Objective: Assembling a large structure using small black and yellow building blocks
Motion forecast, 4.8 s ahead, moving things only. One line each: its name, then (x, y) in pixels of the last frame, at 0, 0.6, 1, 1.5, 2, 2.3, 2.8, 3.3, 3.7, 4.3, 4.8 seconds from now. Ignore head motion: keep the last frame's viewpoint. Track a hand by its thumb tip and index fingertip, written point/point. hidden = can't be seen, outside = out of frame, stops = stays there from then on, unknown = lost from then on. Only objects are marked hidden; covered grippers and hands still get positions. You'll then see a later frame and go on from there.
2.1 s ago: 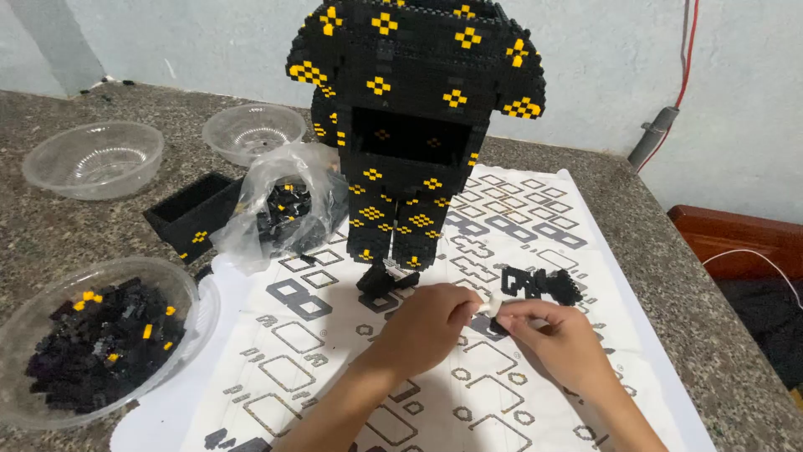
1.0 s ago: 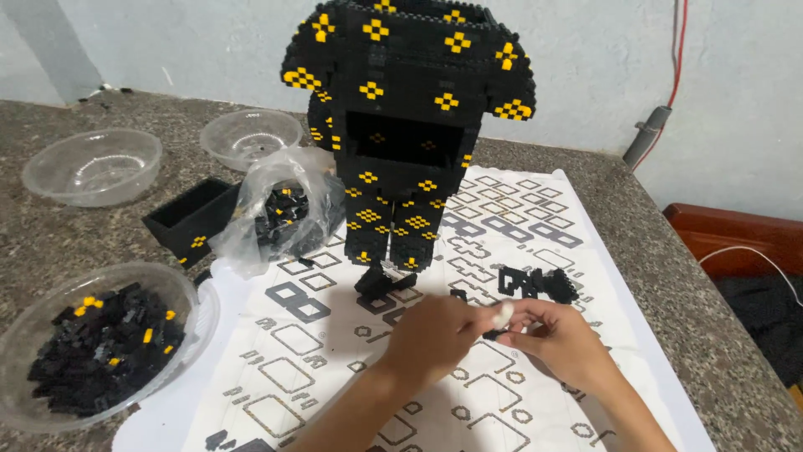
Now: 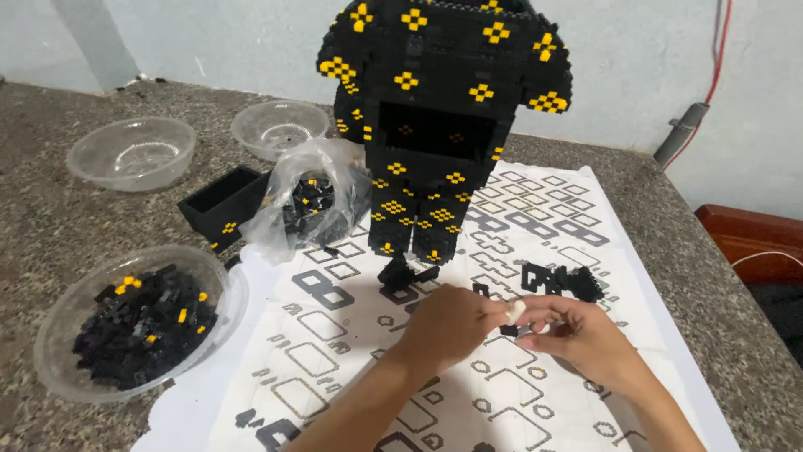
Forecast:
small white plastic hammer: (513, 311) (528, 302) (524, 302) (516, 317) (530, 306) (519, 316) (527, 322) (537, 303) (531, 310) (512, 315) (498, 292)
left hand: (502, 316)/(510, 314) (518, 306)/(525, 310) (512, 304)/(519, 309) (513, 320)/(513, 317) (520, 306)/(499, 337) (514, 316)/(516, 316) (523, 324)/(526, 325) (529, 312)/(535, 315) (528, 314)/(523, 329) (507, 319)/(509, 312) (481, 284)/(496, 273)

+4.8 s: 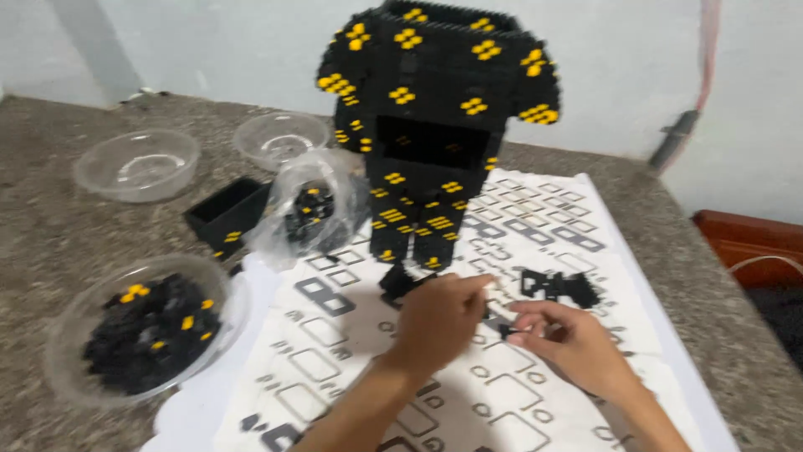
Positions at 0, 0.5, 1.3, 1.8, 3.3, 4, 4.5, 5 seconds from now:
small white plastic hammer: (496, 298) (492, 314) (495, 322) (495, 322) hidden hidden hidden hidden
small black block assembly: (508, 331) (514, 325) (515, 316) (513, 314) (508, 315) (514, 313) stops
left hand: (479, 290)/(493, 279) (468, 319)/(487, 306) (279, 223)/(281, 196) (304, 268)/(336, 258) (487, 308)/(497, 301) (500, 311)/(507, 299) (505, 313)/(510, 300) (506, 315)/(511, 303)
right hand: (511, 339)/(510, 312) (515, 334)/(504, 310) (515, 323)/(507, 312) (516, 321)/(506, 308) (519, 319)/(508, 303) (526, 317)/(520, 304) stops

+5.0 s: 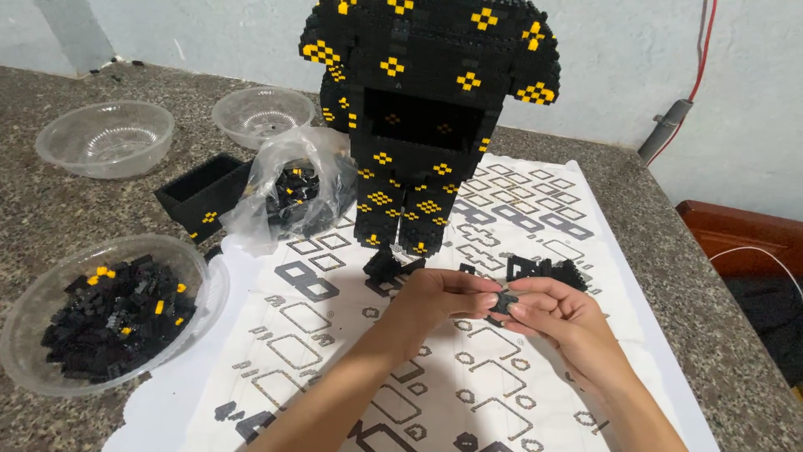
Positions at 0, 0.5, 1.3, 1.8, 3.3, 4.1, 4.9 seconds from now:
small white plastic hammer: hidden hidden (482, 297) (488, 294) (510, 304) (509, 308) (492, 297)
small black block assembly: (503, 303) (506, 305) (507, 306) (506, 313) (494, 318) (492, 321) (489, 314)
left hand: (494, 300)/(499, 288) (496, 300)/(501, 291) (467, 311)/(458, 288) (467, 288)/(467, 306) (488, 303)/(489, 307) (486, 306)/(476, 323) (474, 300)/(481, 297)
right hand: (516, 309)/(507, 289) (516, 314)/(510, 287) (522, 305)/(512, 293) (512, 316)/(506, 295) (500, 328)/(491, 294) (503, 327)/(489, 294) (494, 322)/(492, 288)

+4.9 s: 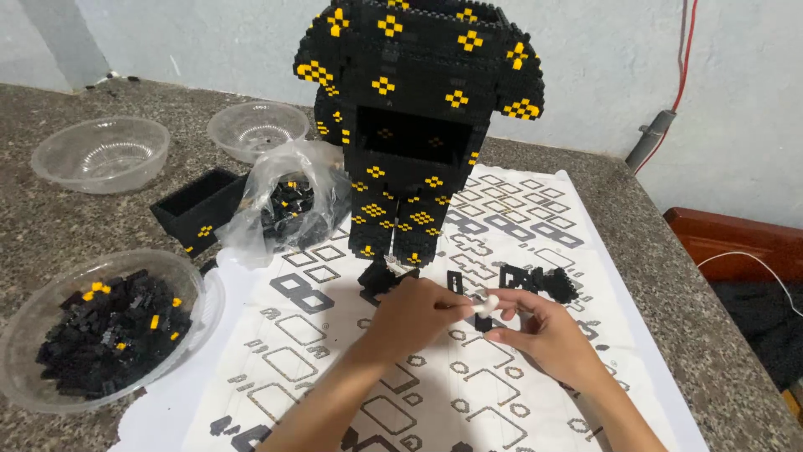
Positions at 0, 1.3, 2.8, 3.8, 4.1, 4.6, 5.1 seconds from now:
small white plastic hammer: (486, 306) (486, 311) (486, 280) (467, 307) (467, 307) (467, 307) hidden
small black block assembly: (483, 323) (485, 327) (481, 323) (489, 318) (489, 317) (491, 317) (500, 311)
left hand: (468, 309)/(474, 306) (475, 308)/(466, 335) (460, 281)/(467, 279) (263, 248)/(274, 231) (278, 225)/(284, 212) (369, 209)/(364, 213) (479, 304)/(487, 301)
right hand: (488, 331)/(485, 297) (492, 339)/(484, 299) (486, 336)/(480, 301) (490, 329)/(483, 300) (490, 332)/(485, 302) (494, 332)/(487, 300) (505, 316)/(498, 290)

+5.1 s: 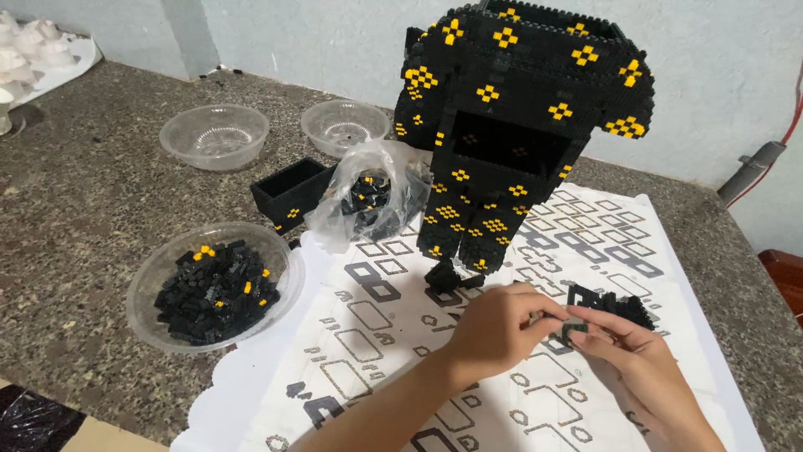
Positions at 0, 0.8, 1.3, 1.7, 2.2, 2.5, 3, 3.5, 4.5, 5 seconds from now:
small white plastic hammer: hidden hidden hidden hidden hidden hidden hidden hidden (557, 312) (566, 332)
small black block assembly: (573, 330) (577, 320) (574, 324) (575, 325) (576, 325) (576, 325) (577, 327) (574, 330) (570, 336) (562, 343)
left hand: (555, 319)/(564, 318) (552, 316)/(563, 317) (560, 320)/(566, 317) (561, 320)/(568, 317) (563, 321)/(565, 320) (561, 321)/(566, 319) (562, 322)/(567, 320) (560, 320)/(565, 322) (545, 307)/(548, 312) (543, 330)/(533, 347)
right hand: (576, 336)/(570, 309) (585, 329)/(577, 306) (584, 333)/(578, 307) (585, 334)/(580, 307) (584, 336)/(578, 310) (585, 336)/(579, 309) (584, 339)/(579, 309) (581, 342)/(575, 311) (565, 343)/(559, 318) (558, 349)/(555, 319)

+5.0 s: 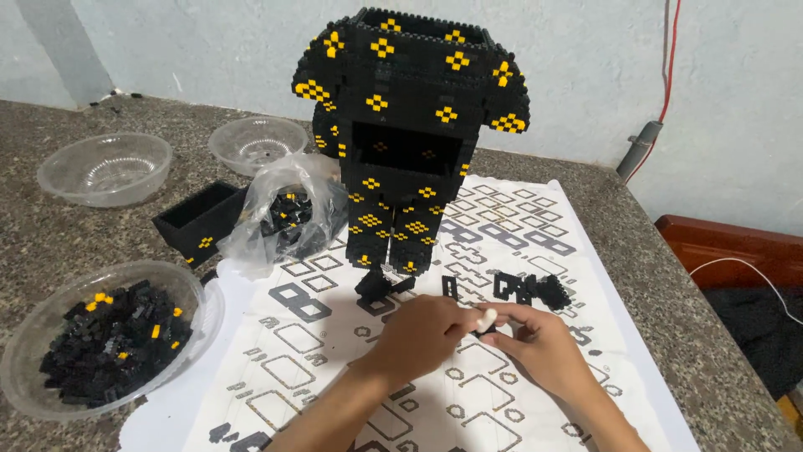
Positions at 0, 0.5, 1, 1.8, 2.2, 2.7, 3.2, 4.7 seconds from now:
small white plastic hammer: (486, 320) (486, 312) (494, 309) (484, 313) (475, 309) (467, 315) stops
small black block assembly: (487, 331) (482, 330) (484, 331) (483, 330) (479, 330) (481, 331) (485, 328) (487, 315)
left hand: (465, 322)/(459, 340) (472, 312)/(476, 323) (480, 312)/(489, 317) (476, 307)/(468, 332) (457, 308)/(460, 333) (461, 317)/(429, 335) (418, 278)/(422, 302) (470, 294)/(471, 286)
right hand: (484, 338)/(478, 309) (484, 338)/(478, 317) (483, 336)/(480, 322) (484, 337)/(480, 320) (484, 338)/(478, 317) (481, 338)/(475, 314) (481, 339)/(476, 318) (494, 323)/(493, 301)

